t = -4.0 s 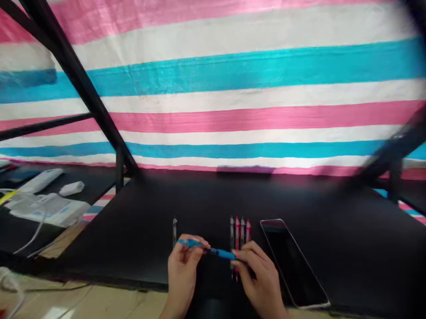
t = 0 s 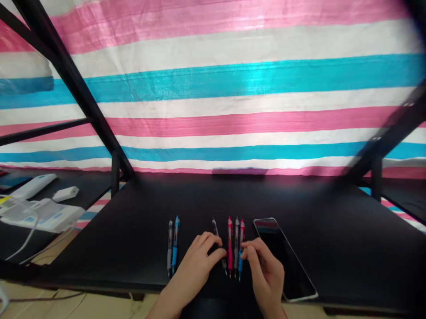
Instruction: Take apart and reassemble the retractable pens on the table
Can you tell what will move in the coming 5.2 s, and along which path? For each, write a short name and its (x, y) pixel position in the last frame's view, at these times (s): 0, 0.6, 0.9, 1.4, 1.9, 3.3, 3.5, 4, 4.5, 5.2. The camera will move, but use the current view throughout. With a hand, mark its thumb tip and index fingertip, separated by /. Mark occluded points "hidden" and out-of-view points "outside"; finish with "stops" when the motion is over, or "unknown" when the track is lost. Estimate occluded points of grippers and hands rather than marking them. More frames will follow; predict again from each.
gray-grip retractable pen: (220, 246) (212, 242) (211, 246) (209, 247) (209, 244) (209, 245) (210, 245) (214, 246) (219, 247) (218, 248)
left hand: (215, 255)/(226, 257) (203, 244)/(216, 240) (200, 241)/(199, 229) (200, 243)/(197, 242) (202, 243)/(197, 237) (201, 245)/(195, 242) (201, 246)/(195, 242) (198, 244)/(195, 240) (194, 246)/(192, 242) (195, 246)/(193, 245)
right hand: (249, 247)/(241, 250) (236, 250)/(233, 262) (240, 248)/(240, 270) (235, 250)/(228, 251) (237, 248)/(234, 258) (237, 250)/(235, 250) (239, 250)/(240, 251) (241, 250)/(241, 249) (258, 249)/(258, 250) (257, 250)/(256, 251)

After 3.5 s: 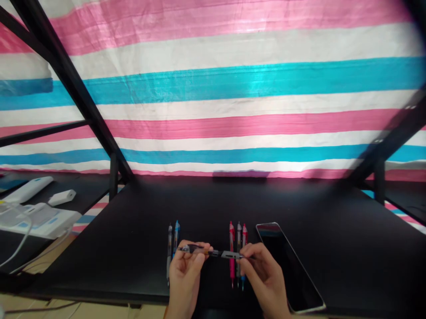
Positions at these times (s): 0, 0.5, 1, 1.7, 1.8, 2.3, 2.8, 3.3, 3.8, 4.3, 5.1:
gray-grip retractable pen: (212, 253) (216, 253) (221, 255) (220, 255) (219, 255) (213, 253) (212, 254) (211, 252) (210, 254) (208, 254) (187, 256)
left hand: (203, 253)/(197, 248) (200, 251)/(197, 246) (196, 253)/(193, 249) (196, 254)/(195, 253) (197, 254)/(196, 253) (203, 253)/(200, 250) (203, 254)/(200, 252) (202, 252)/(199, 249) (198, 248)/(198, 246) (198, 250)/(197, 247) (177, 238)/(170, 224)
right hand: (242, 257)/(244, 258) (244, 257)/(244, 255) (262, 256)/(262, 257) (261, 258)/(260, 259) (257, 258)/(258, 260) (242, 259)/(240, 260) (236, 266)/(233, 257) (238, 259)/(236, 249) (236, 262)/(232, 275) (233, 264)/(234, 277) (238, 268)/(232, 275)

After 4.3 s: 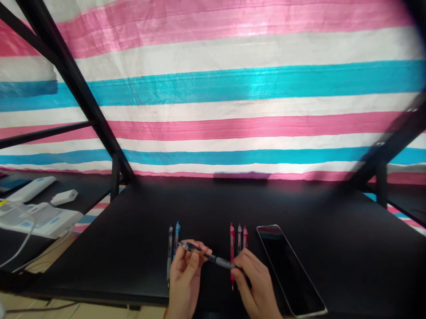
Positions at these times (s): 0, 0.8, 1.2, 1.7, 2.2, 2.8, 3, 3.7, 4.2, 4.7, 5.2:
gray-grip retractable pen: (209, 256) (172, 265) (161, 261) (163, 254) (168, 258) (176, 247) stops
pink retractable pen: (232, 254) (232, 254) (232, 254) (232, 254) (232, 254) (232, 254) (232, 254) (232, 254) (232, 254) (219, 252) (219, 250)
left hand: (199, 252)/(198, 248) (178, 239)/(171, 225) (179, 222)/(175, 210) (182, 220)/(177, 209) (188, 223)/(186, 216) (181, 229)/(182, 219) (171, 230)/(173, 217) (167, 246)/(166, 230) (220, 268)/(241, 258) (215, 253)/(228, 254) (209, 250)/(194, 228)
right hand: (234, 266)/(235, 280) (239, 271)/(233, 277) (237, 268)/(232, 278) (237, 267)/(232, 278) (239, 265)/(235, 280) (239, 264)/(236, 282) (239, 264)/(237, 283) (240, 263)/(238, 284) (259, 258)/(252, 276) (249, 259)/(244, 273) (246, 252)/(245, 273)

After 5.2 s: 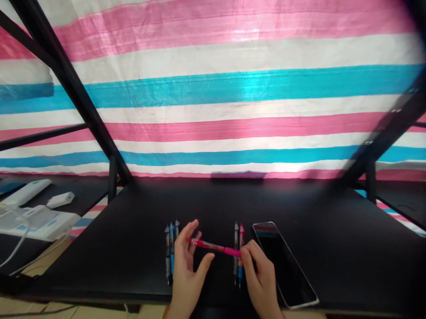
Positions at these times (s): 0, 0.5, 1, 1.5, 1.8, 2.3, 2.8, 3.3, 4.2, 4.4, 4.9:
pink retractable pen: (216, 247) (213, 253) (211, 252) (211, 251) (210, 251) (210, 251) (209, 252) (216, 252) (218, 253) (210, 252) (210, 253)
left hand: (206, 248)/(192, 226) (204, 249)/(199, 249) (201, 248)/(196, 247) (200, 246)/(195, 247) (200, 247)/(195, 246) (198, 248)/(194, 247) (197, 247)/(193, 246) (194, 247)/(190, 246) (196, 246)/(193, 246) (195, 246)/(195, 247) (199, 245)/(199, 248)
right hand: (243, 248)/(241, 268) (238, 252)/(235, 266) (240, 249)/(239, 270) (240, 252)/(235, 257) (240, 251)/(236, 259) (239, 250)/(238, 262) (237, 253)/(237, 267) (250, 252)/(250, 256) (253, 256)/(252, 259) (238, 259)/(235, 260) (236, 257)/(232, 270)

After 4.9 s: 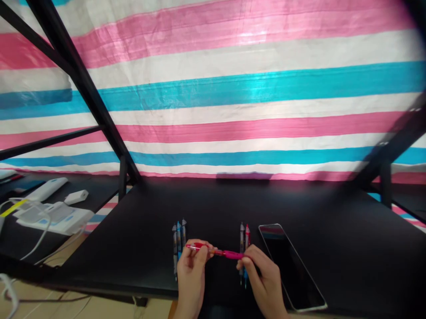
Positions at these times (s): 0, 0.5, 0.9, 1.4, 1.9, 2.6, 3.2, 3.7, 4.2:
pink retractable pen: (216, 252) (215, 252) (214, 253) (215, 254) (198, 252) (184, 241) (185, 238) (188, 242) (188, 231)
left hand: (206, 244)/(205, 246) (204, 245)/(203, 246) (204, 245)/(203, 246) (205, 247)/(205, 246) (188, 233)/(178, 219) (187, 215)/(183, 208) (189, 213)/(185, 206) (194, 220)/(191, 211) (191, 222)/(192, 213)
right hand: (242, 257)/(238, 269) (238, 259)/(237, 249) (238, 259)/(236, 263) (240, 257)/(241, 274) (254, 258)/(248, 275) (249, 258)/(248, 279) (250, 254)/(250, 277) (252, 253)/(253, 278) (256, 252)/(254, 276)

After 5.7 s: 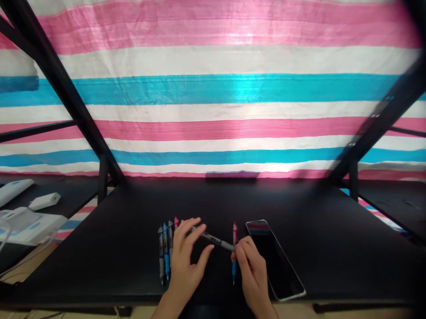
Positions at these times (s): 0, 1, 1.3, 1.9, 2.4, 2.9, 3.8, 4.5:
gray-grip retractable pen: (214, 240) (203, 253) (204, 256) (202, 256) (202, 257) (206, 257) (210, 256) (204, 259)
left hand: (207, 242)/(206, 227) (189, 246)/(187, 243) (186, 251)/(184, 248) (184, 254)/(182, 250) (185, 253)/(182, 250) (184, 254)/(180, 251) (180, 254)/(178, 251) (185, 257)/(182, 254)
right hand: (239, 246)/(234, 264) (232, 258)/(224, 254) (232, 253)/(229, 269) (231, 251)/(230, 266) (233, 251)/(229, 263) (238, 254)/(238, 257) (258, 252)/(258, 257) (241, 258)/(240, 261)

